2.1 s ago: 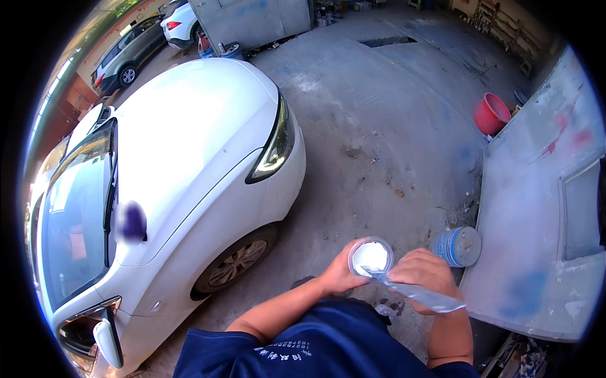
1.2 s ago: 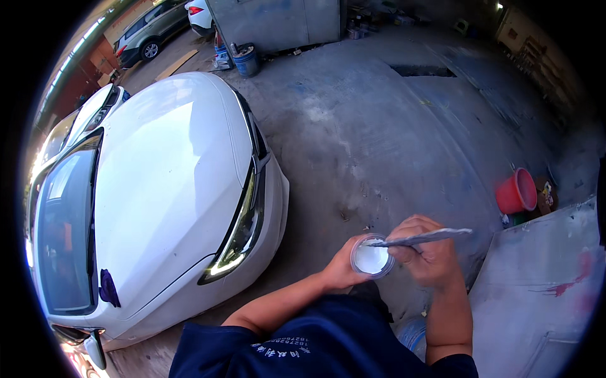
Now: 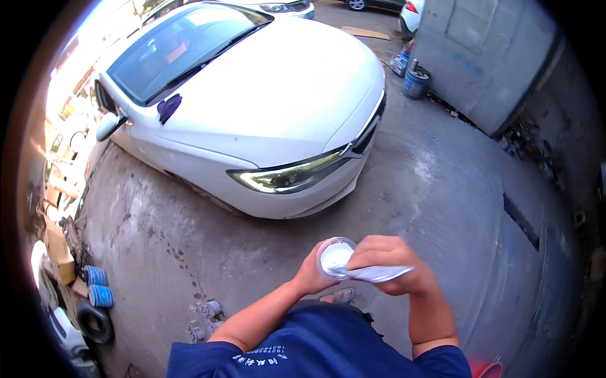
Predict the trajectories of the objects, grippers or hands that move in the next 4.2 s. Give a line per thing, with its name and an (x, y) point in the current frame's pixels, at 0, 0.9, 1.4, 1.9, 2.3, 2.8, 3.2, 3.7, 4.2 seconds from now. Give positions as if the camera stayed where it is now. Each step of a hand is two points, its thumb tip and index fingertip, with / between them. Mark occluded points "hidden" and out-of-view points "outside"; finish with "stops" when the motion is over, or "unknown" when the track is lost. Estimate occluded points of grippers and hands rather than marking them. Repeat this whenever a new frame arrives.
clear plastic cup of white paint: (336, 258) (207, 271) (180, 236) (157, 217) (133, 207) (124, 185) (128, 164) (139, 154) (142, 147)
long paint-crusted stirring stick: (371, 273) (172, 237) (143, 216) (127, 170) (108, 164) (102, 163) (125, 136) (136, 132) (148, 135)
left hand: (347, 278)/(337, 240) (219, 282)/(200, 259) (191, 240)/(178, 221) (164, 220)/(152, 210) (138, 211)/(130, 200) (128, 186)/(123, 179) (130, 166)/(128, 159) (140, 160)/(139, 146) (143, 152)/(142, 141)
right hand: (356, 268)/(355, 263) (174, 255)/(170, 253) (146, 227)/(140, 225) (126, 182)/(127, 181) (107, 173)/(109, 174) (101, 173)/(98, 171) (122, 142)/(125, 142) (134, 133)/(137, 133) (149, 128)/(151, 129)

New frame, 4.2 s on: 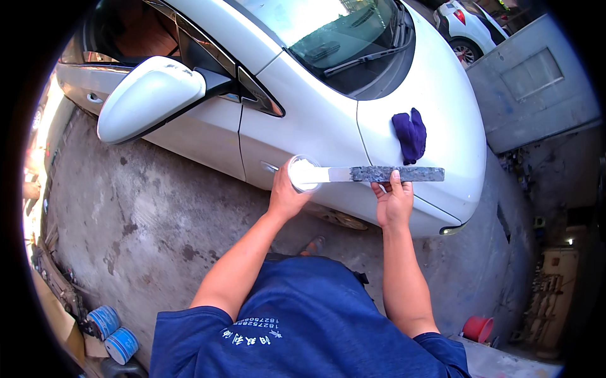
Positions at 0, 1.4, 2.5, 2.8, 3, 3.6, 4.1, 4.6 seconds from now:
clear plastic cup of white paint: (304, 174) (268, 165) (247, 157) (246, 156) (245, 156) (245, 157) (249, 180) (265, 220)
long paint-crusted stirring stick: (374, 174) (340, 158) (304, 168) (306, 168) (305, 166) (309, 166) (283, 186) (327, 237)
left hand: (314, 188)/(298, 158) (281, 178)/(260, 154) (253, 170)/(243, 142) (254, 168)/(243, 142) (254, 168)/(242, 142) (253, 171)/(242, 144) (254, 196)/(253, 166) (266, 238)/(272, 205)
right hand: (396, 171)/(394, 171) (360, 155)/(358, 152) (333, 173)/(331, 173) (333, 175)/(333, 172) (333, 173)/(333, 171) (331, 168)/(330, 165) (261, 184)/(268, 181) (296, 233)/(302, 235)

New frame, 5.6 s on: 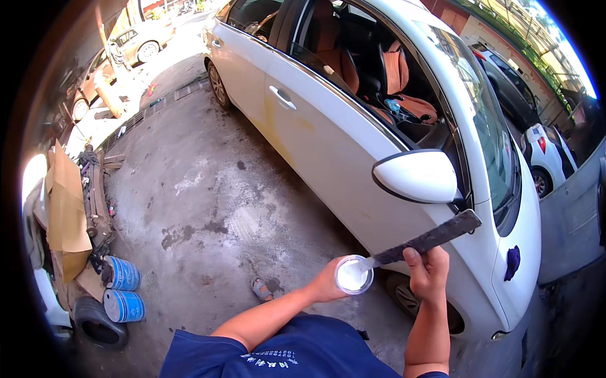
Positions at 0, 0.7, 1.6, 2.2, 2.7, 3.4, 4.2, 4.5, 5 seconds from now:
clear plastic cup of white paint: (353, 275) (211, 182) (173, 102) (171, 77) (174, 62) (179, 50) (188, 40) stops
long paint-crusted stirring stick: (421, 243) (210, 115) (163, 74) (174, 46) (164, 58) (171, 40) (186, 27) stops
left hand: (361, 291)/(364, 266) (215, 190)/(208, 172) (178, 102)/(173, 97) (173, 78)/(172, 74) (176, 64)/(174, 59) (179, 52)/(180, 49) (187, 45)/(190, 36) stops
right hand: (402, 254)/(403, 252) (200, 130)/(204, 130) (159, 79)/(161, 78) (168, 52)/(170, 53) (178, 44)/(180, 41) (201, 42)/(201, 39) (202, 39)/(209, 32) (206, 35)/(214, 28) (207, 36)/(214, 29)

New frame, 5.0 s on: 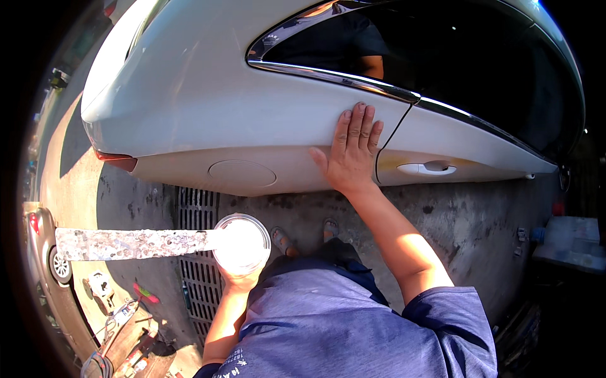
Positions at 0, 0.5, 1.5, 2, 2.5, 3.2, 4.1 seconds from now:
clear plastic cup of white paint: (241, 244) (234, 244) (304, 218) (359, 209) (378, 209) (340, 172) (343, 169)
long paint-crusted stirring stick: (139, 244) (136, 252) (196, 175) (297, 133) (404, 138) (424, 154) (405, 153)
left hand: (266, 254)/(225, 233) (261, 251)/(218, 230) (320, 240)/(304, 203) (367, 227)/(357, 194) (386, 226)/(382, 196) (352, 185)/(329, 159) (358, 181)/(331, 155)
right hand: (314, 151)/(345, 112) (251, 165)/(259, 123) (366, 240)/(368, 236) (405, 247)/(398, 252) (395, 162)/(392, 157) (443, 147)/(435, 149) (442, 150)/(434, 150)

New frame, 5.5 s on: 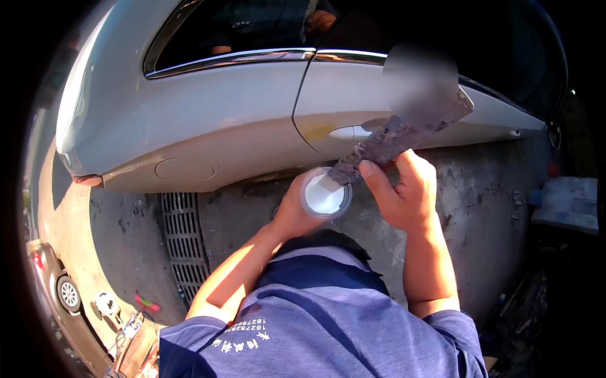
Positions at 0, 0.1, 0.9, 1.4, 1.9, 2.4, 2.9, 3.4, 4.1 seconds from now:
clear plastic cup of white paint: (326, 194) (335, 197) (456, 271) (487, 276) (514, 266) (530, 262) (541, 235) (549, 215) (555, 194)
long paint-crusted stirring stick: (390, 139) (408, 153) (510, 296) (526, 303) (540, 281) (554, 274) (559, 243) (568, 219) (570, 187)
left hand: (336, 213)/(327, 172) (341, 216)/(337, 175) (449, 284)/(465, 263) (482, 284)/(492, 271) (511, 272)/(517, 265) (527, 267)/(532, 257) (539, 240)/(543, 231) (548, 220)/(550, 210) (554, 199)/(555, 188)
right hand: (364, 168)/(367, 155) (380, 177)/(384, 166) (500, 296)/(504, 295) (520, 297)/(520, 296) (540, 277)/(540, 277) (550, 271)/(550, 271) (558, 240)/(558, 240) (567, 219)/(566, 219) (569, 190)/(568, 189)

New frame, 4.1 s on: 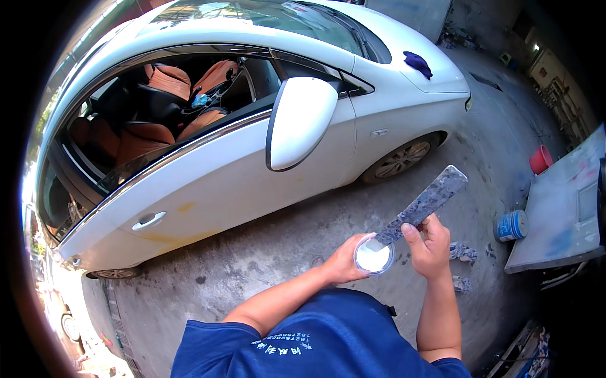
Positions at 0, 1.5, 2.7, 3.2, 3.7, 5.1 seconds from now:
clear plastic cup of white paint: (374, 254) (310, 257) (314, 247) (317, 245) (320, 246) (308, 176)
long paint-crusted stirring stick: (420, 208) (234, 213) (227, 193) (215, 208) (222, 197) (349, 117)
left hand: (371, 272)/(373, 235) (332, 254)/(292, 248) (334, 247)/(298, 234) (342, 243)/(297, 235) (343, 243)/(302, 237) (329, 180)/(294, 168)
right hand: (405, 226)/(409, 221) (274, 174)/(264, 135) (321, 164)/(299, 153) (316, 164)/(291, 167) (296, 177)/(273, 159) (374, 96)/(374, 99)

